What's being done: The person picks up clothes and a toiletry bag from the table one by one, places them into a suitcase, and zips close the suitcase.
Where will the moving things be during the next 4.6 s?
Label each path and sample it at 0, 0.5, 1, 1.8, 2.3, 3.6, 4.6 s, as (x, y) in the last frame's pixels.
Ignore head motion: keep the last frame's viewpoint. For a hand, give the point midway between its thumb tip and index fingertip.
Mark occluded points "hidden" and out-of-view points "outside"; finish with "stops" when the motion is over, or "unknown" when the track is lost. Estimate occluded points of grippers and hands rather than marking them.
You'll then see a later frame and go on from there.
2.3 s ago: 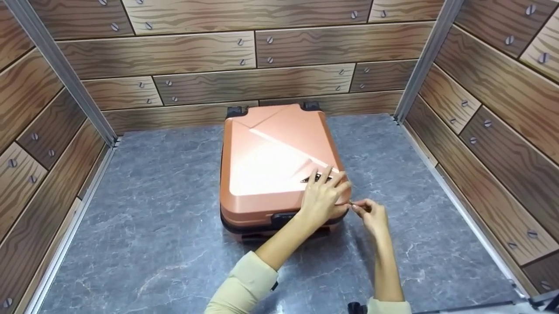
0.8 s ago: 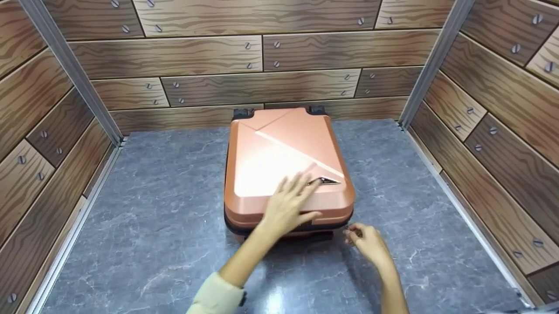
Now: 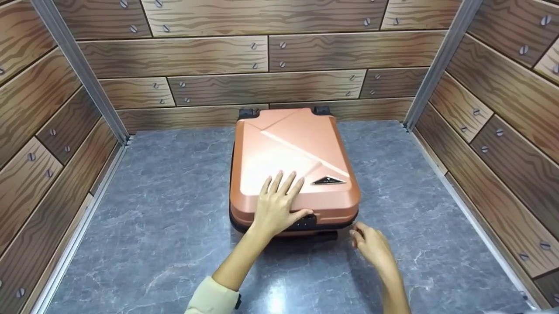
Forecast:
left hand: (315, 198) (316, 198) (316, 198) (315, 199) (316, 199) (287, 199) (320, 199)
right hand: (357, 236) (353, 238) (351, 237) (345, 239) (329, 243) (325, 239) (358, 212)

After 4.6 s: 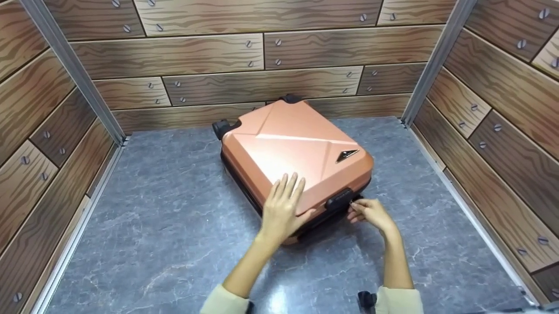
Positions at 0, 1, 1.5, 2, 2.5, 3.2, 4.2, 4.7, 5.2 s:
right hand: (356, 211) (345, 219) (343, 221) (340, 223) (333, 229) (329, 232) (346, 213) (351, 208) (351, 210)

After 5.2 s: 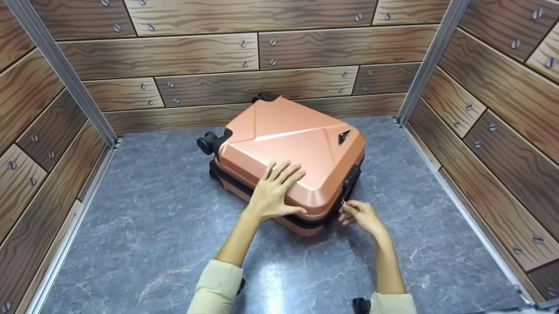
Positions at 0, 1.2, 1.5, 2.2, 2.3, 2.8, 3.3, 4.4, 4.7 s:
left hand: (313, 194) (314, 196) (315, 196) (315, 194) (315, 193) (315, 193) (315, 193) (295, 185) (301, 184)
right hand: (348, 211) (343, 218) (343, 222) (340, 227) (339, 227) (336, 231) (327, 237) (324, 238) (332, 232)

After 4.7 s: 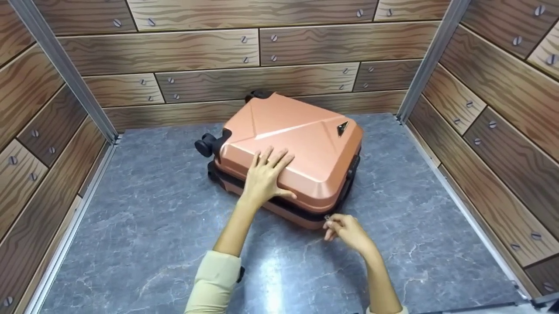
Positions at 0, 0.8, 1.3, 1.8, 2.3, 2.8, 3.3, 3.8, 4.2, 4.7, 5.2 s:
left hand: (302, 180) (322, 174) (326, 175) (326, 174) (326, 174) (326, 175) (345, 174) stops
right hand: (332, 227) (355, 207) (356, 206) (355, 207) (352, 209) (350, 211) (351, 209) (351, 210) (350, 210) (348, 211) (345, 211)

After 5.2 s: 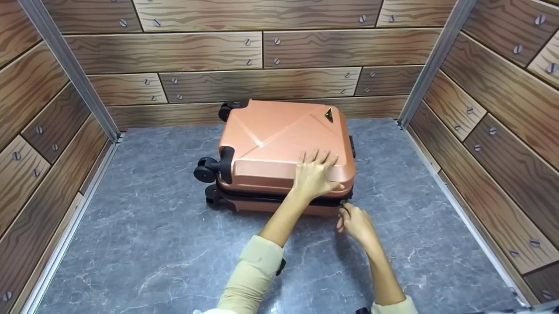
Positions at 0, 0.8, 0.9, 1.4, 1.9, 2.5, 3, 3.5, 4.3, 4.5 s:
left hand: (346, 176) (345, 178) (346, 178) (346, 177) (348, 176) (335, 177) (286, 174) (292, 173) (290, 178) (284, 177)

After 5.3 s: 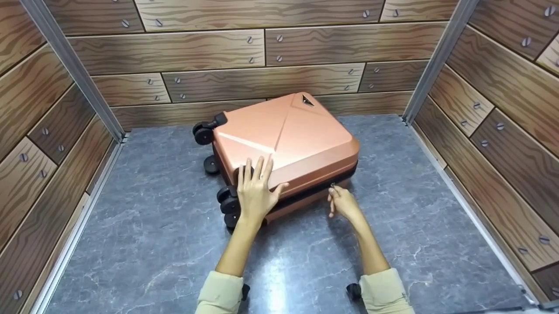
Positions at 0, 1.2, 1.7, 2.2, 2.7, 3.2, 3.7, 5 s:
rose-gold hard-shell suitcase: (282, 154) (282, 154) (282, 154) (282, 154) (282, 155) (279, 153) (269, 152) (269, 155)
left hand: (289, 174) (290, 175) (289, 175) (289, 175) (277, 183) (286, 183) (311, 177) (297, 182)
right hand: (335, 197) (309, 211) (297, 217) (279, 225) (280, 223) (290, 220) (319, 208) (329, 201)

